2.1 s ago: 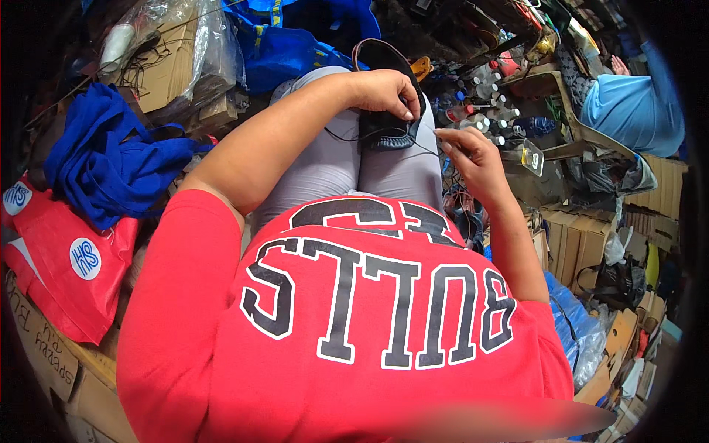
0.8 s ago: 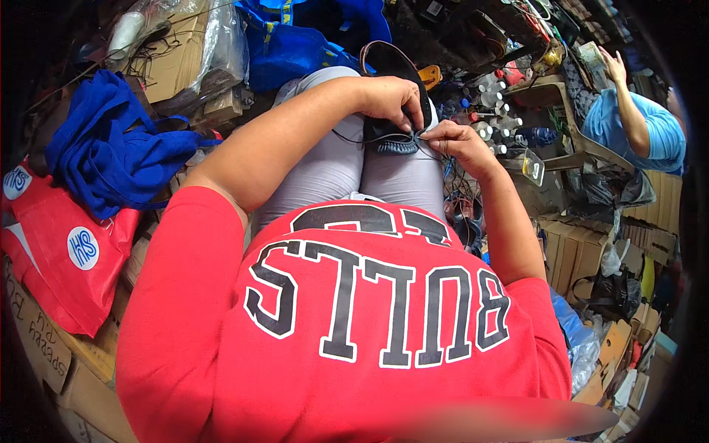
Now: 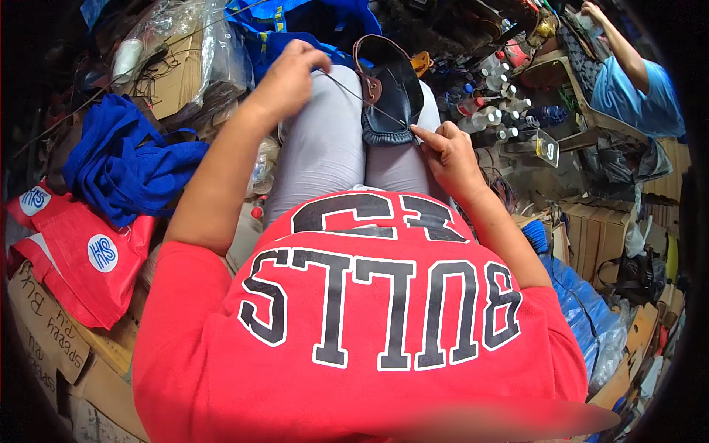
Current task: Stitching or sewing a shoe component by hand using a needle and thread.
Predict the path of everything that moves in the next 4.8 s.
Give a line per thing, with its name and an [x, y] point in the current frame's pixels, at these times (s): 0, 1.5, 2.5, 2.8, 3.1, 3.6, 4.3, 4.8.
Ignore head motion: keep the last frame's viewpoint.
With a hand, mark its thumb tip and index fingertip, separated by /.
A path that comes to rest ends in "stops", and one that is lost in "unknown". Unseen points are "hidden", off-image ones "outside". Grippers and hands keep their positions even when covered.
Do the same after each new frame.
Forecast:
black leather shoe upper: [391, 97] [400, 92] [400, 92] [402, 87] [396, 86] [393, 96] stops
long black thread: [371, 106] [413, 126] [426, 129] [434, 124] [427, 123] [355, 113] [342, 98] [434, 139]
metal sewing needle: [326, 73] [406, 125] [403, 124] [377, 117] [349, 112] [299, 105] hidden hidden
left hand: [308, 71]/[327, 64] [388, 127]/[398, 127] [388, 122]/[389, 122] [397, 123]/[396, 123] [394, 123]/[393, 123] [287, 109]/[292, 103] [155, 71]/[150, 66] [369, 105]/[390, 89]
right hand: [428, 147]/[413, 129] [430, 138]/[416, 123] [432, 135]/[435, 133] [456, 116]/[458, 114] [442, 121]/[443, 116] [474, 144]/[475, 143] [518, 180]/[516, 174] [471, 150]/[469, 142]

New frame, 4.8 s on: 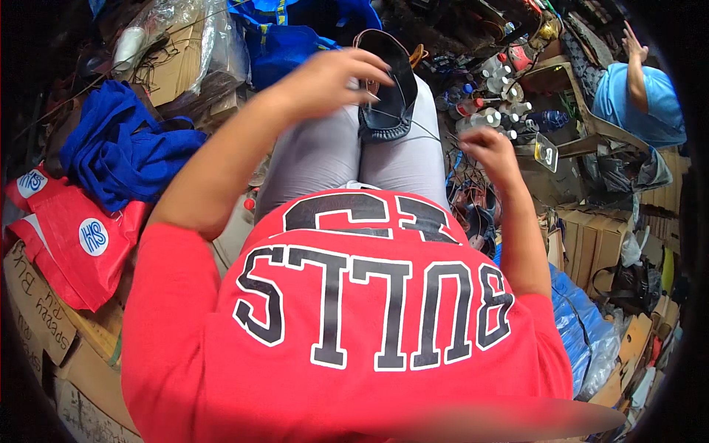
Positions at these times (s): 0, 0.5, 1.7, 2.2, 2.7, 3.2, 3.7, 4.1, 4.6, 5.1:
black leather shoe upper: [391, 93] [393, 94] [385, 89] [383, 91] [383, 91] [376, 88] [389, 90] [384, 84] [385, 89] [382, 102]
long black thread: [430, 136] [415, 121] [423, 132] [426, 135] [419, 119] [343, 93] [384, 114] [399, 132] [417, 140] [412, 137]
left hand: [364, 98]/[386, 83] [398, 116]/[404, 112] [366, 120]/[369, 113] [309, 15]/[324, 39] [272, 70]/[274, 48] [350, 60]/[336, 56] [366, 62]/[359, 45] [412, 118]/[415, 105] [413, 119]/[409, 109] [404, 114]/[412, 114]
right hand: [467, 149]/[465, 141] [421, 130]/[419, 123] [472, 132]/[461, 138] [474, 177]/[477, 183] [516, 148]/[525, 132] [394, 106]/[403, 93] [400, 123]/[418, 124] [410, 128]/[424, 111] [424, 150]/[442, 159] [436, 141]/[425, 126]

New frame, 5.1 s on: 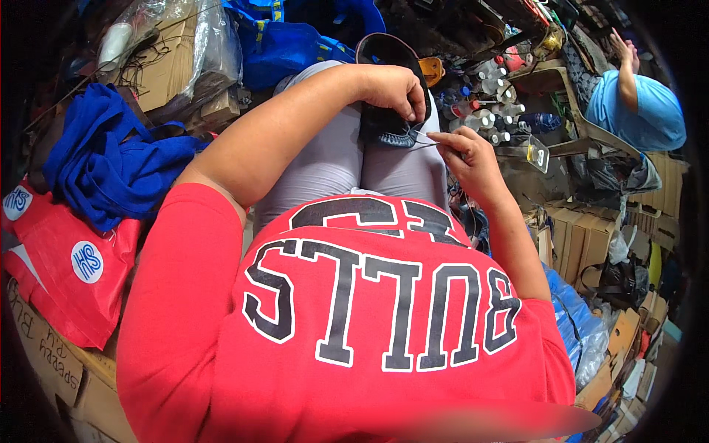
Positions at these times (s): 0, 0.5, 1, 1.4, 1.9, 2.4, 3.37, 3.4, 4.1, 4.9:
black leather shoe upper: [390, 111] [388, 111] [387, 113] [391, 99] [392, 98] [395, 94] [394, 91] [393, 91] [398, 90] [391, 86]
long black thread: [419, 147] [417, 147] [417, 147] [412, 124] [396, 128] [404, 128] [409, 130] [408, 130] [422, 135] [427, 141]
metal sewing needle: [428, 143] [419, 134] [415, 133] [401, 128] [380, 121] [399, 126] [400, 127] [399, 127] [401, 127] hidden
left hand: [410, 123]/[418, 122] [407, 122]/[417, 122] [400, 128]/[417, 126] [400, 109]/[419, 107] [359, 117]/[372, 115] [376, 121]/[390, 120] [385, 128]/[387, 119] [387, 129]/[388, 119] [385, 128]/[387, 125] [392, 127]/[391, 122]
right hand: [442, 152]/[432, 137] [440, 143]/[429, 132] [435, 144]/[421, 136] [421, 139]/[418, 131] [433, 154]/[417, 137] [441, 144]/[416, 131] [418, 139]/[413, 126] [417, 137]/[413, 125] [432, 137]/[434, 139] [440, 130]/[438, 126]

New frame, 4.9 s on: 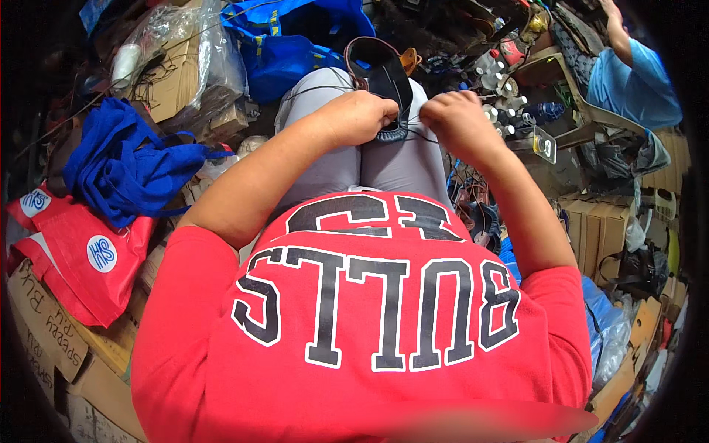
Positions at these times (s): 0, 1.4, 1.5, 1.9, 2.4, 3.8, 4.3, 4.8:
long black thread: [420, 133] [340, 103] [360, 114] [418, 122] [410, 128] [418, 119] [419, 128] [419, 121]
left hand: [385, 122]/[384, 118] [119, 86]/[109, 85] [210, 59]/[215, 44] [396, 119]/[396, 108] [392, 124]/[402, 120] [344, 102]/[346, 97] [298, 45]/[299, 72] [374, 143]/[375, 120]
right hand: [431, 121]/[429, 117] [545, 223]/[548, 222] [517, 196]/[519, 191] [426, 117]/[421, 113] [420, 135]/[413, 126] [590, 160]/[576, 125] [476, 160]/[480, 168] [421, 103]/[414, 74]

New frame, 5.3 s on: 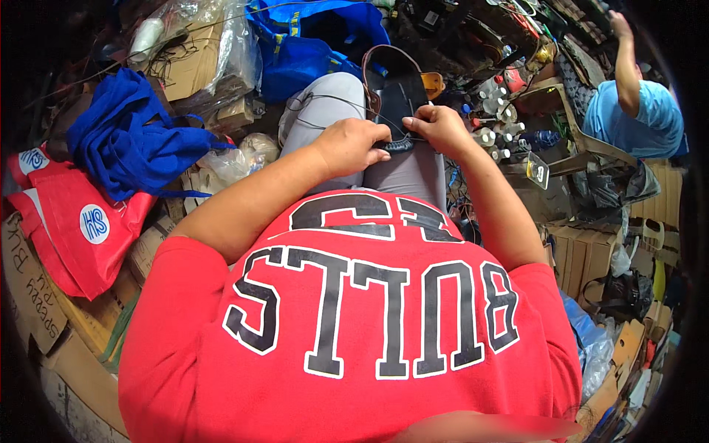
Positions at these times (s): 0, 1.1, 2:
black leather shoe upper: [397, 102] [393, 120] [394, 120]
long black thread: [338, 101] [417, 143] [417, 142]
left hand: [381, 154]/[384, 139] [404, 128]/[410, 124] [404, 135]/[417, 131]
right hand: [404, 122]/[415, 125] [437, 150]/[429, 141] [430, 144]/[422, 137]

